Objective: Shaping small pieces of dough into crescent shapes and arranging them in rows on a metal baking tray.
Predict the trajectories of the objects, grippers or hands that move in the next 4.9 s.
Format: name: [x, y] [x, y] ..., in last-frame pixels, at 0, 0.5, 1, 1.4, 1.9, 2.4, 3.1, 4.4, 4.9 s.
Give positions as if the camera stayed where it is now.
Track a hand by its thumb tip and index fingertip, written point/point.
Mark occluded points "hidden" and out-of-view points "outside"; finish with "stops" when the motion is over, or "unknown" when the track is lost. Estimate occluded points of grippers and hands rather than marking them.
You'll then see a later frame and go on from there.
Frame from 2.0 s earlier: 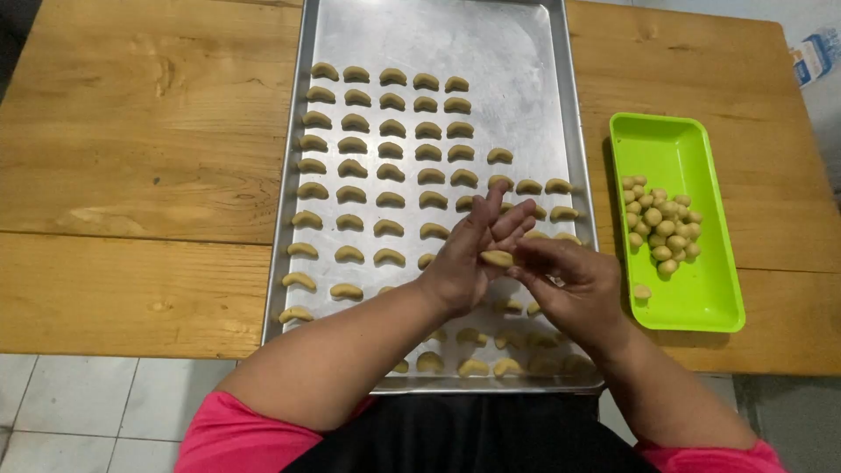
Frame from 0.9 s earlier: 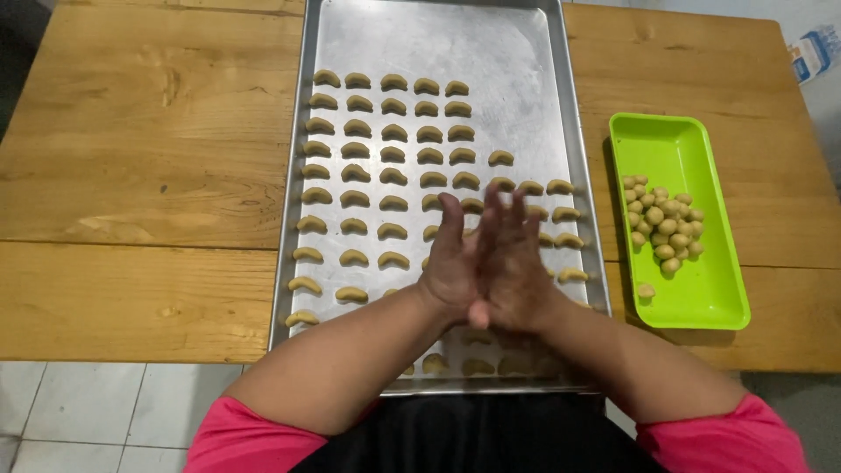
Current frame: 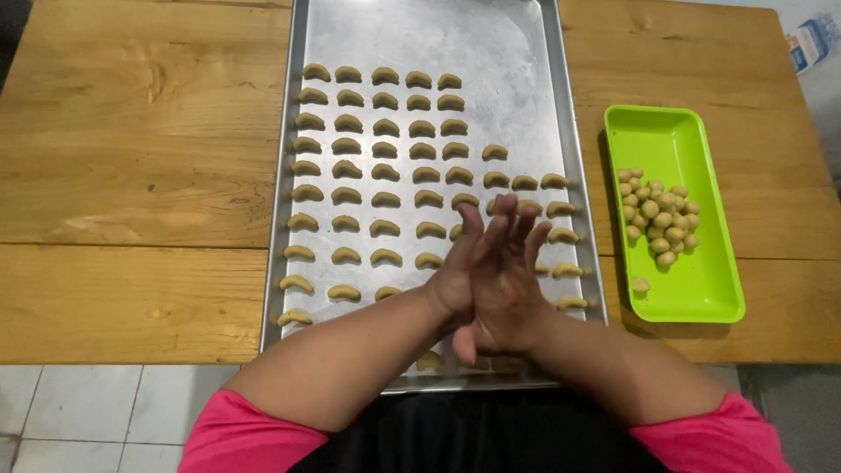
small dough piece: hidden hidden hidden [487, 266] [493, 262] [513, 209] [532, 154] hidden [521, 158]
left hand: [456, 200]/[531, 184] [442, 211]/[533, 173] [439, 235]/[532, 164] [434, 196]/[534, 198] [454, 193]/[493, 191] [504, 218]/[508, 197] [474, 186]/[462, 166] [481, 191]/[464, 162] [479, 192]/[468, 165]
right hand: [451, 364]/[496, 218] [484, 273]/[557, 161] [452, 350]/[498, 216] [511, 282]/[532, 152] [493, 270]/[489, 252] [500, 266]/[496, 265] [541, 159]/[541, 143] [501, 149]/[506, 126] [641, 190]/[638, 173]

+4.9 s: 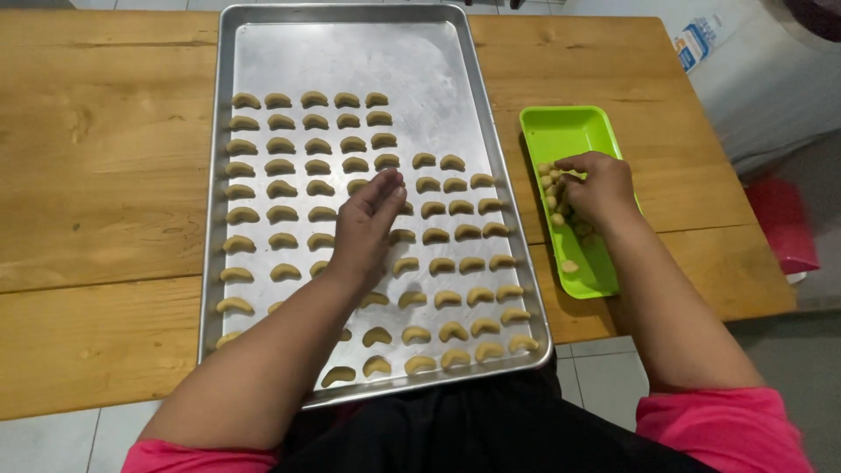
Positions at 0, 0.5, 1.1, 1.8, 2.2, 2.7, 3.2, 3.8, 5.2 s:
left hand: [402, 190]/[393, 168] [406, 191]/[398, 171] [384, 183]/[427, 182] [340, 176]/[437, 147] [350, 193]/[422, 158] [331, 251]/[415, 148] [340, 190]/[417, 172] [357, 342]/[385, 186] [320, 171]/[402, 147]
right hand: [565, 178]/[560, 163] [575, 226]/[564, 201] [392, 248]/[389, 237] [354, 363]/[351, 219] [366, 291]/[388, 183] [389, 288]/[432, 158] [384, 336]/[400, 199] [384, 294]/[425, 170] [381, 325]/[396, 187]

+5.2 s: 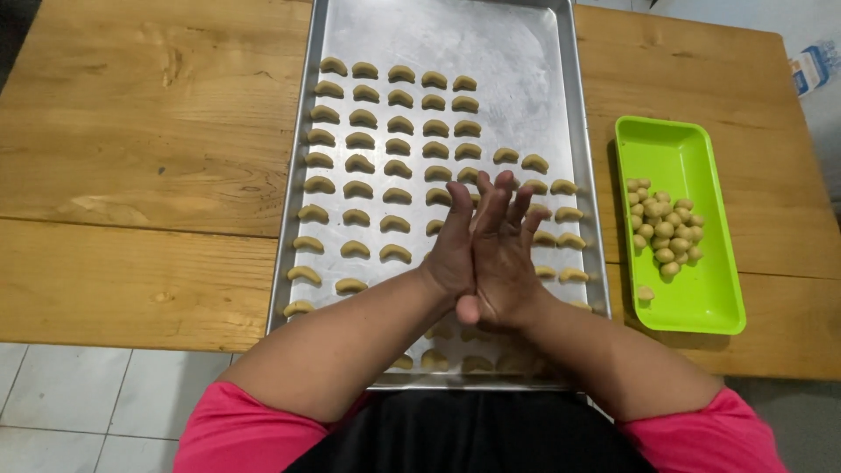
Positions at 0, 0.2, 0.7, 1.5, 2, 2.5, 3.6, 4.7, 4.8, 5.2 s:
small dough piece: hidden hidden [481, 240] [549, 190] [581, 167] [557, 168] hidden [566, 170] stops
left hand: [448, 165]/[516, 149] [447, 191]/[511, 179] [428, 170]/[516, 173] [514, 216]/[514, 183] [511, 195]/[481, 168] [508, 201]/[477, 172] [507, 200]/[477, 167] [506, 205]/[482, 174] [507, 207]/[487, 177] [507, 210]/[493, 185]
right hand: [463, 328]/[499, 189] [483, 250]/[552, 143] [505, 250]/[528, 167] [502, 256]/[499, 270] [581, 171]/[583, 157] [567, 169]/[562, 158] [531, 161]/[524, 144] [607, 159]/[603, 149] [640, 173]/[635, 161] [633, 194]/[636, 182]

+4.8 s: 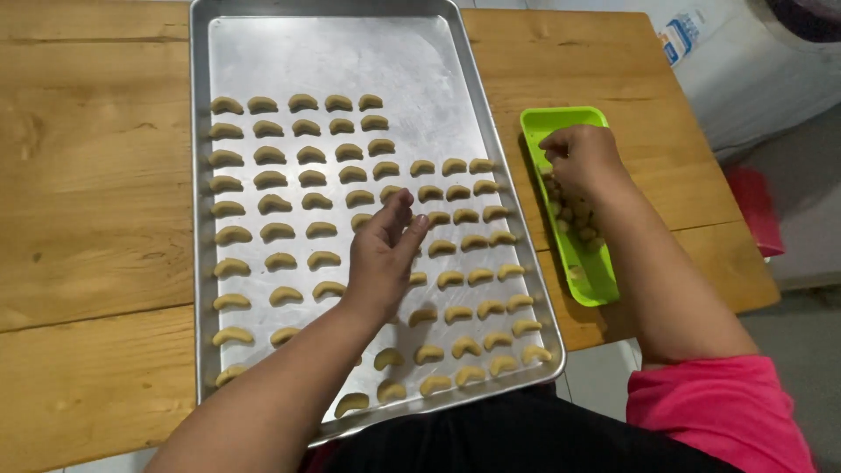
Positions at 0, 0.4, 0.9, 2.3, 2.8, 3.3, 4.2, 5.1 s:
small dough piece: hidden hidden [430, 267] hidden hidden hidden [417, 280] hidden
left hand: [426, 219]/[404, 190] [428, 221]/[412, 196] [412, 204]/[431, 201] [345, 300]/[431, 175] [366, 215]/[435, 192] [371, 230]/[446, 192] [352, 210]/[437, 206] [359, 205]/[414, 202]
right hand: [552, 155]/[545, 145] [550, 176]/[551, 164] [425, 277]/[425, 264] [406, 384]/[414, 241] [417, 284]/[462, 161] [404, 381]/[418, 227] [421, 293]/[401, 273] [395, 375]/[378, 249]

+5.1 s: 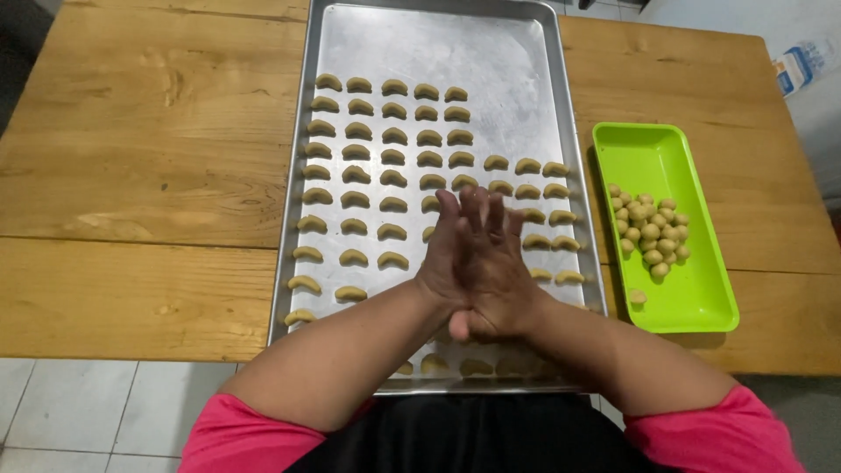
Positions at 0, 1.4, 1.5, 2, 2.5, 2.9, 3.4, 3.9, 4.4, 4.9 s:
small dough piece: hidden hidden hidden [479, 249] [485, 256] [539, 235] [529, 231] [527, 224] [515, 220] [510, 143]
left hand: [440, 179]/[491, 185] [446, 218]/[524, 190] [445, 211]/[520, 189] [425, 186]/[513, 186] [437, 192]/[497, 181] [515, 244]/[534, 208] [519, 239]/[523, 218] [510, 240]/[515, 214] [508, 223]/[510, 208] [497, 236]/[485, 197]
right hand: [448, 339]/[454, 219] [479, 311]/[521, 186] [503, 256]/[564, 147] [530, 246]/[526, 156] [485, 261]/[486, 245] [535, 242]/[536, 219] [523, 234]/[525, 222] [528, 230]/[526, 212] [513, 227]/[513, 208] [524, 149]/[524, 136]

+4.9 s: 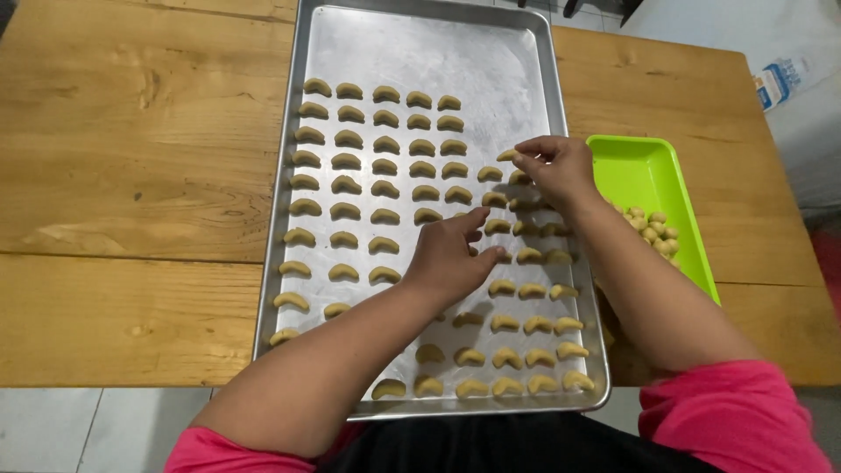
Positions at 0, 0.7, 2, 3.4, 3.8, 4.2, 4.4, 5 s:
small dough piece: [510, 155] [489, 145] stops
left hand: [498, 250]/[484, 209] [496, 250]/[482, 210] [508, 218]/[497, 201] [449, 195]/[519, 182] [450, 206]/[504, 199] [439, 197]/[522, 200] [440, 206]/[515, 197] [441, 221]/[512, 201]
right hand: [521, 159]/[521, 146] [494, 153]/[496, 138] [596, 198]/[607, 175] [486, 231]/[537, 166] [473, 294]/[526, 178] [448, 369]/[480, 227] [477, 282]/[534, 166] [453, 263]/[532, 178]

